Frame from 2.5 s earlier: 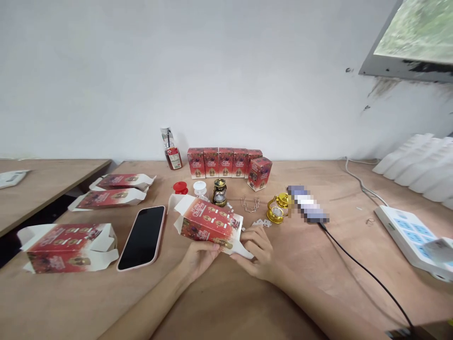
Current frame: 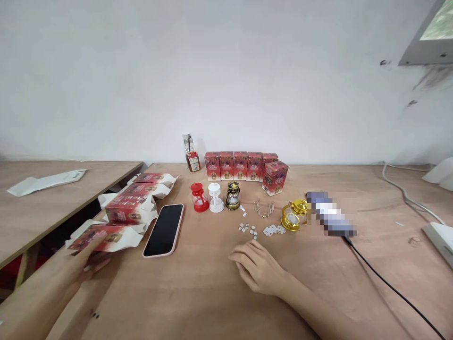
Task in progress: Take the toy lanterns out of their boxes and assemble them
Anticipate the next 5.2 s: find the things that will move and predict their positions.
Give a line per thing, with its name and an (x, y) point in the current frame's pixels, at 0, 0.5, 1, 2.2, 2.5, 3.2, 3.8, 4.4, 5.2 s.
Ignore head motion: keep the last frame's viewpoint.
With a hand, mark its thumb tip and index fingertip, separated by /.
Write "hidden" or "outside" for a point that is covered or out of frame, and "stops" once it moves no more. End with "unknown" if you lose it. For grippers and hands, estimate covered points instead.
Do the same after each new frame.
shiny gold toy lantern: (294, 214) (294, 214) (294, 214) (230, 221) (234, 226) (231, 237) (226, 231) (214, 229) (220, 234)
left hand: (108, 228)/(103, 234) (138, 266)/(135, 256) (203, 277)/(213, 258) (222, 230)/(219, 218) (227, 237)/(223, 223) (226, 227)/(225, 229) (222, 229)/(218, 214) (222, 234)/(219, 219) (230, 239)/(231, 228)
right hand: (243, 263)/(231, 262) (244, 259)/(233, 256) (284, 210)/(288, 196) (262, 233)/(257, 241) (258, 240)/(254, 247) (258, 228)/(259, 237) (280, 208)/(279, 212) (266, 207)/(268, 204) (238, 237)/(236, 238)

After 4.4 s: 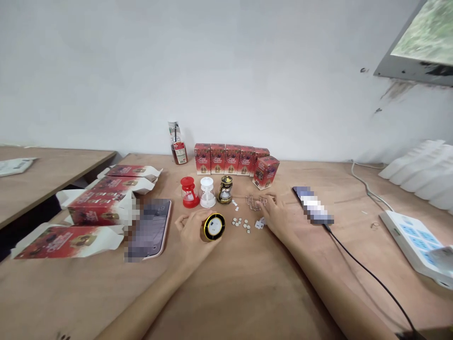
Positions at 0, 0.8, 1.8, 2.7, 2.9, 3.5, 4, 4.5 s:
left hand: (217, 230)/(214, 216) (225, 236)/(226, 224) (210, 228)/(211, 215) (211, 229)/(213, 217) (210, 229)/(213, 216) (218, 234)/(222, 223) stops
right hand: (258, 202)/(259, 199) (235, 233)/(231, 234) (236, 209)/(230, 204) (237, 203)/(233, 200) (239, 208)/(237, 204) (226, 233)/(224, 232) (226, 239)/(222, 237) (227, 238)/(223, 240)

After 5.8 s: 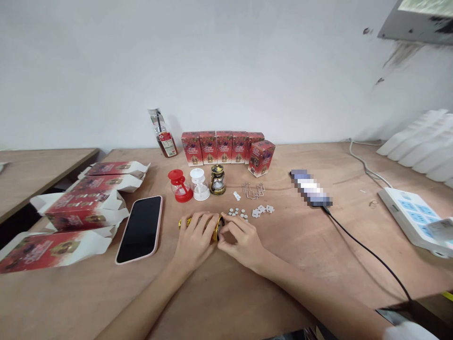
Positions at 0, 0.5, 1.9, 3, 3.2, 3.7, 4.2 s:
right hand: (225, 234)/(221, 236) (225, 236)/(221, 237) (232, 228)/(229, 229) (239, 219)/(238, 218) (239, 218)/(236, 217) (221, 237)/(219, 239) (220, 237)/(220, 239)

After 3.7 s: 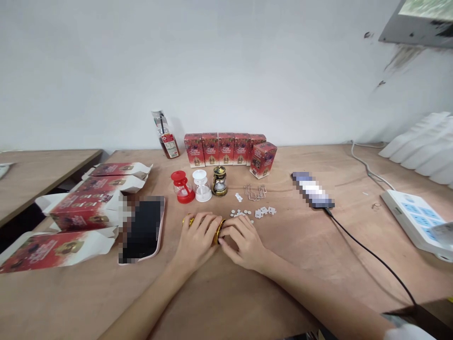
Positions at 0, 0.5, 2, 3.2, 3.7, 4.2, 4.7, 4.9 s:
right hand: (223, 238)/(221, 240) (222, 238)/(222, 240) (224, 235)/(221, 238) (226, 234)/(223, 243) (222, 240)/(222, 243) (220, 237)/(219, 234) (223, 229)/(221, 231) (225, 228)/(222, 232)

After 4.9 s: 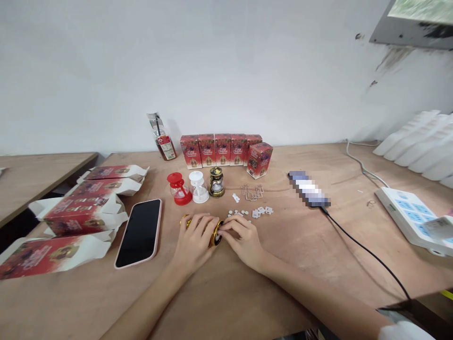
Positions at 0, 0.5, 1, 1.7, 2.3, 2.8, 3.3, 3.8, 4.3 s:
right hand: (221, 229)/(219, 233) (223, 231)/(219, 234) (224, 232)/(221, 235) (223, 232)/(221, 235) (223, 233)/(221, 235) (224, 232)/(221, 236) (224, 232)/(220, 234) (229, 228)/(227, 232) (227, 228)/(227, 227)

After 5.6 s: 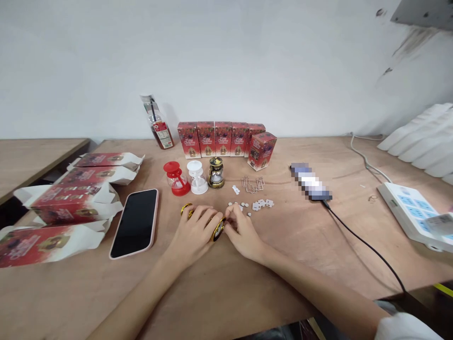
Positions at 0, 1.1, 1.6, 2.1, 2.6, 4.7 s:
left hand: (212, 227)/(221, 218) (211, 218)/(221, 212) (211, 218)/(220, 210) (209, 217)/(215, 207) (213, 221)/(214, 207) (211, 224)/(215, 208)

